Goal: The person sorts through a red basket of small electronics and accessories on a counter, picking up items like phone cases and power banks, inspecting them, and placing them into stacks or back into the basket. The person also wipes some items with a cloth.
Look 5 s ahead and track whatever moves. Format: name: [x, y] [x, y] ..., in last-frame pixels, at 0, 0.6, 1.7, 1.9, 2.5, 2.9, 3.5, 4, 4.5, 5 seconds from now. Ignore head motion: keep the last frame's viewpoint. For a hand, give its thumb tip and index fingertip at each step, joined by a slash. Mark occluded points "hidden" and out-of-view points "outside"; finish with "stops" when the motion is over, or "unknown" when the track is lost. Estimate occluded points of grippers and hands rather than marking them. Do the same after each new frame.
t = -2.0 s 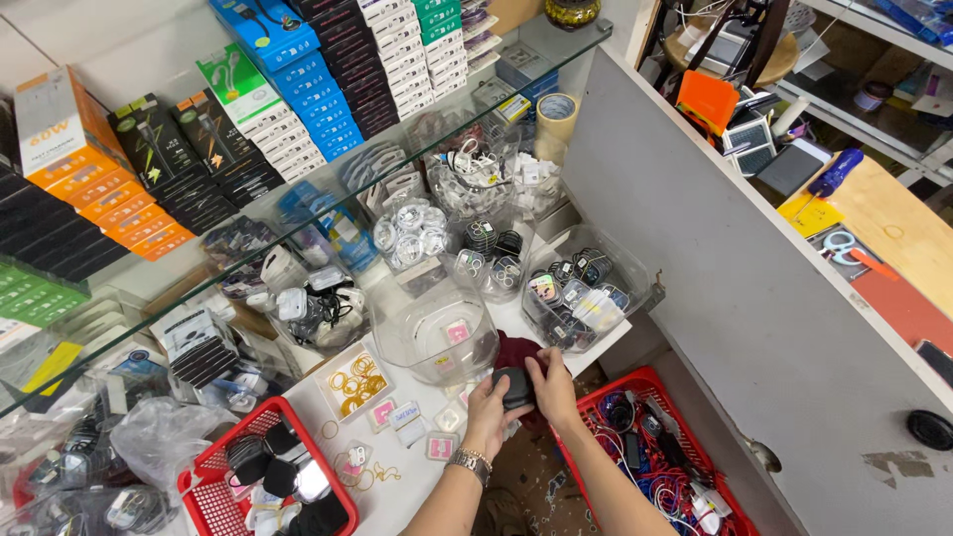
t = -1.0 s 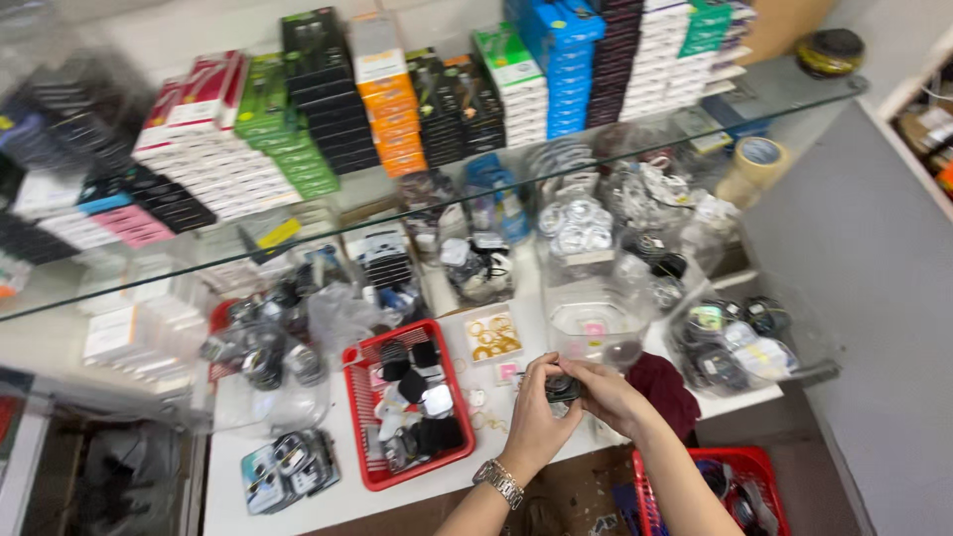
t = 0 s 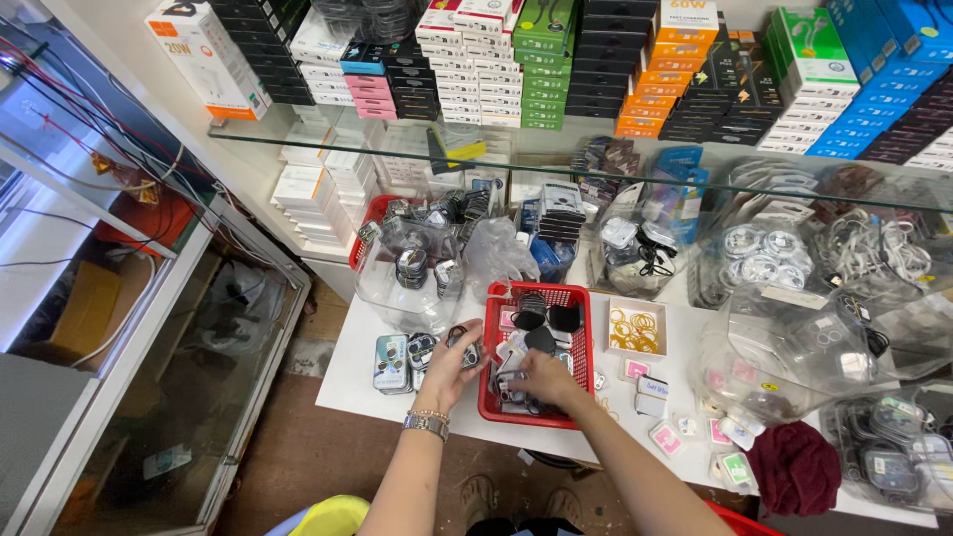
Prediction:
stack of lens protector cases: [463, 348] [499, 344] [529, 322] [524, 315] [550, 326] [513, 309] [511, 307] [524, 314] [532, 336] [524, 337]
left hand: [478, 330]/[479, 323] [497, 335]/[501, 335] [529, 314]/[532, 312] [522, 311]/[524, 308] [549, 320]/[548, 313] [509, 305]/[507, 302] [509, 310]/[505, 303] [518, 316]/[521, 308] [532, 338]/[534, 329] [514, 314]/[530, 314]
right hand: [509, 387]/[526, 370] [556, 325]/[548, 314] [567, 304]/[558, 288] [573, 298]/[567, 286] [599, 314]/[595, 315] [597, 290]/[589, 280] [587, 299]/[588, 285] [574, 301]/[574, 290] [552, 341]/[543, 332] [533, 325]/[535, 316]

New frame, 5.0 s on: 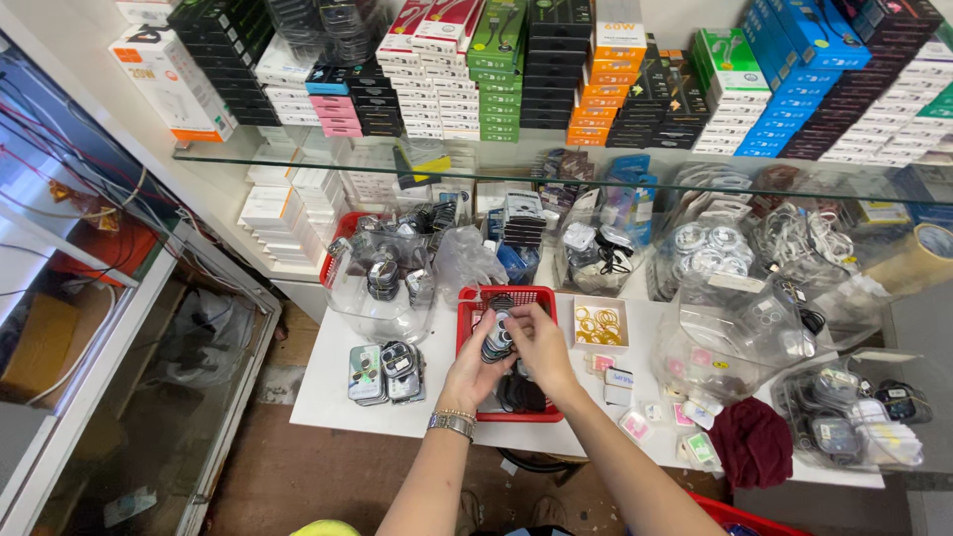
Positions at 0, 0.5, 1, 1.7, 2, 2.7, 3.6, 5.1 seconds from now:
stack of lens protector cases: [499, 337] [535, 352] [545, 332] [540, 328] [563, 322] [555, 337] [573, 332] [566, 312]
left hand: [487, 314]/[503, 314] [547, 336]/[550, 334] [549, 332]/[545, 330] [542, 328]/[538, 327] [559, 322]/[564, 324] [552, 335]/[556, 339] [568, 332]/[573, 335] [562, 311]/[572, 310]
right hand: [506, 324]/[508, 315] [538, 377]/[530, 321] [586, 305]/[581, 283] [588, 325]/[594, 316] [600, 315]/[599, 313] [591, 321]/[593, 311] [604, 323]/[606, 320] [586, 314]/[586, 297]

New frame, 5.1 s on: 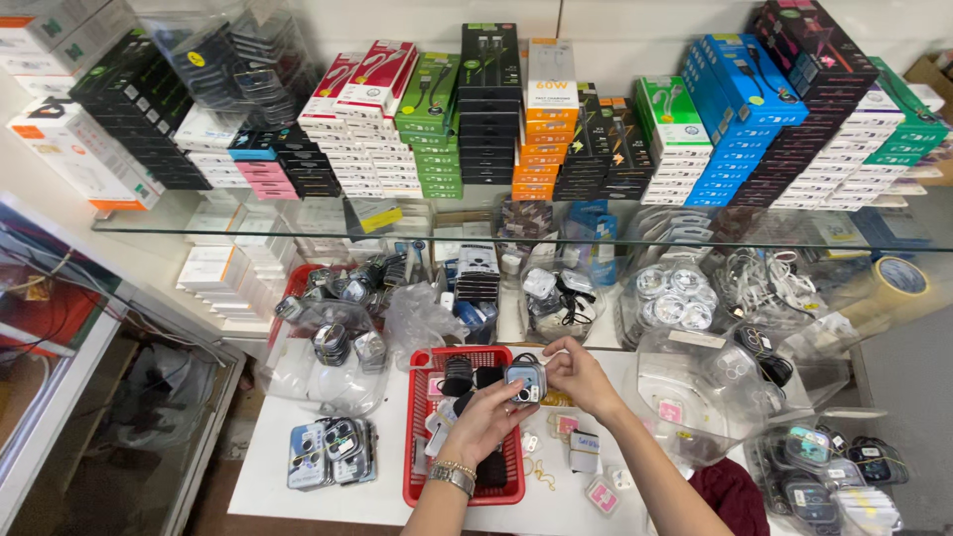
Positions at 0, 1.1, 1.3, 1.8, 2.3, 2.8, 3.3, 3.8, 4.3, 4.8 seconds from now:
stack of lens protector cases: [523, 383] [442, 396] [435, 408] [401, 414] [308, 429] [316, 434] [332, 424] [316, 438] stops
left hand: [517, 383]/[529, 380] [436, 401]/[436, 389] [421, 396]/[434, 392] [358, 431]/[357, 418] [291, 439]/[320, 418] [317, 422]/[348, 405] [333, 422]/[361, 405] [304, 438]/[292, 435] [302, 422]/[304, 418] [446, 405]/[448, 401]
right hand: [548, 378]/[548, 359] [487, 386]/[476, 379] [446, 398]/[435, 394] [416, 408]/[411, 408] [341, 420]/[335, 413] [316, 478]/[304, 448] [327, 481]/[315, 460] [379, 435]/[384, 441] [463, 379]/[466, 398] [469, 384]/[467, 356]

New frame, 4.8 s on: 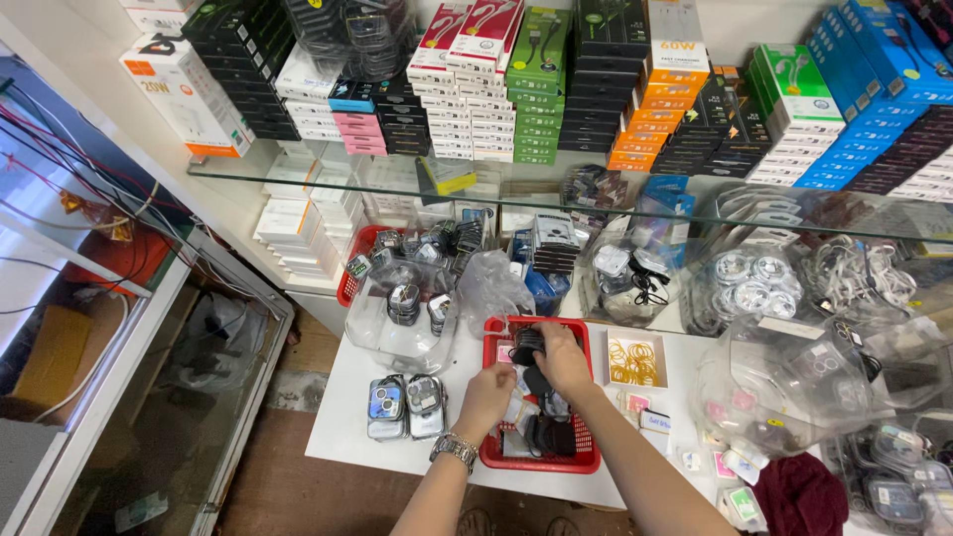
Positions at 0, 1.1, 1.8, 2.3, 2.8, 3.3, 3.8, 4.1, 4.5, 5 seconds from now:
stack of lens protector cases: [527, 344] [513, 365] [537, 385] [552, 374] [543, 374] [551, 372] [565, 371] [539, 371] [481, 380] [502, 398]
left hand: [514, 374]/[514, 370] [493, 350]/[519, 347] [526, 389]/[526, 369] [545, 386]/[539, 366] [525, 375]/[537, 359] [531, 377]/[538, 360] [542, 376]/[550, 365] [543, 364]/[540, 354] [470, 374]/[477, 369] [489, 374]/[508, 377]
right hand: [535, 356]/[536, 328] [572, 365]/[570, 356] [560, 375]/[558, 375] [586, 396]/[585, 392] [629, 360]/[621, 355] [580, 374]/[573, 361] [580, 370]/[572, 362] [556, 369]/[551, 350] [532, 403]/[550, 370] [554, 394]/[555, 384]

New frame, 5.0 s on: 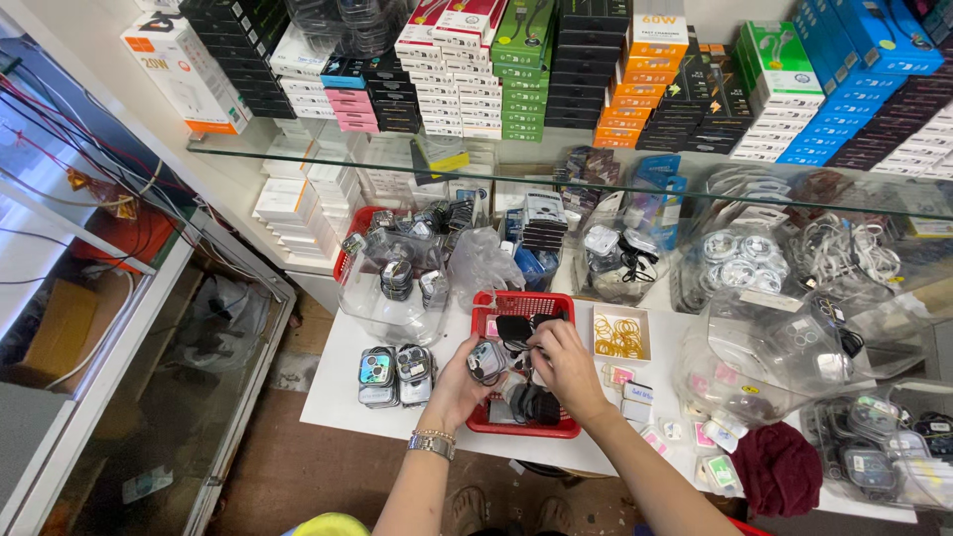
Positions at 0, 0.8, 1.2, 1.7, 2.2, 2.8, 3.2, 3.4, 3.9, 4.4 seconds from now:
maroon cloth: [777, 469] [777, 469] [777, 469] [777, 469] [777, 469] [777, 469] [777, 469] [777, 469] [773, 464] [794, 458]
stack of lens protector cases: [487, 360] [496, 354] [506, 340] [512, 340] [519, 346] [534, 363] [600, 388] [632, 406] [697, 422] [737, 453]
black square case: [530, 354] [523, 338] [560, 325] [583, 342] [598, 383] [598, 403] stops
left hand: [474, 337]/[493, 341] [513, 362]/[510, 332] [506, 349]/[505, 328] [513, 347]/[512, 330] [522, 350]/[517, 338] [515, 348]/[524, 348] [596, 366]/[599, 369] [645, 394]/[638, 407] [708, 415]/[699, 427] [754, 425]/[746, 432]
right hand: [534, 354]/[535, 344] [530, 328]/[522, 321] [575, 322]/[568, 311] [593, 341]/[593, 341] [608, 385]/[607, 383] [569, 346]/[557, 343] [640, 381]/[626, 379] [668, 396]/[655, 394] [797, 455]/[809, 465] [771, 452]/[785, 443]

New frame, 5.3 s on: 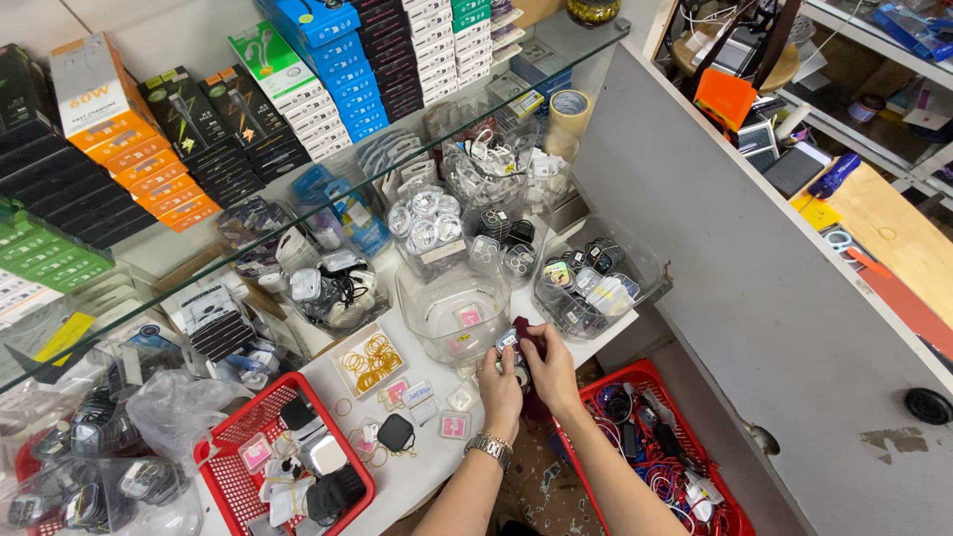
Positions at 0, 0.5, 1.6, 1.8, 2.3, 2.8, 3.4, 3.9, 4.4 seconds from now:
stack of lens protector cases: [511, 353] [507, 351] [508, 349] [507, 347] [509, 345] [484, 365] [406, 391] [306, 456] [295, 473]
left hand: [507, 350]/[503, 348] [505, 347]/[503, 347] [503, 345]/[505, 344] [500, 344]/[500, 342] [503, 341]/[503, 336] [479, 360]/[488, 354] [395, 391]/[410, 382] [258, 454]/[279, 433] [289, 453]/[304, 440]
right hand: [524, 344]/[529, 337] [522, 344]/[529, 337] [517, 330]/[524, 326] [534, 307]/[538, 307] [528, 310]/[533, 308] [515, 328]/[517, 337] [420, 376]/[416, 362] [311, 456]/[310, 430] [297, 516]/[259, 447]

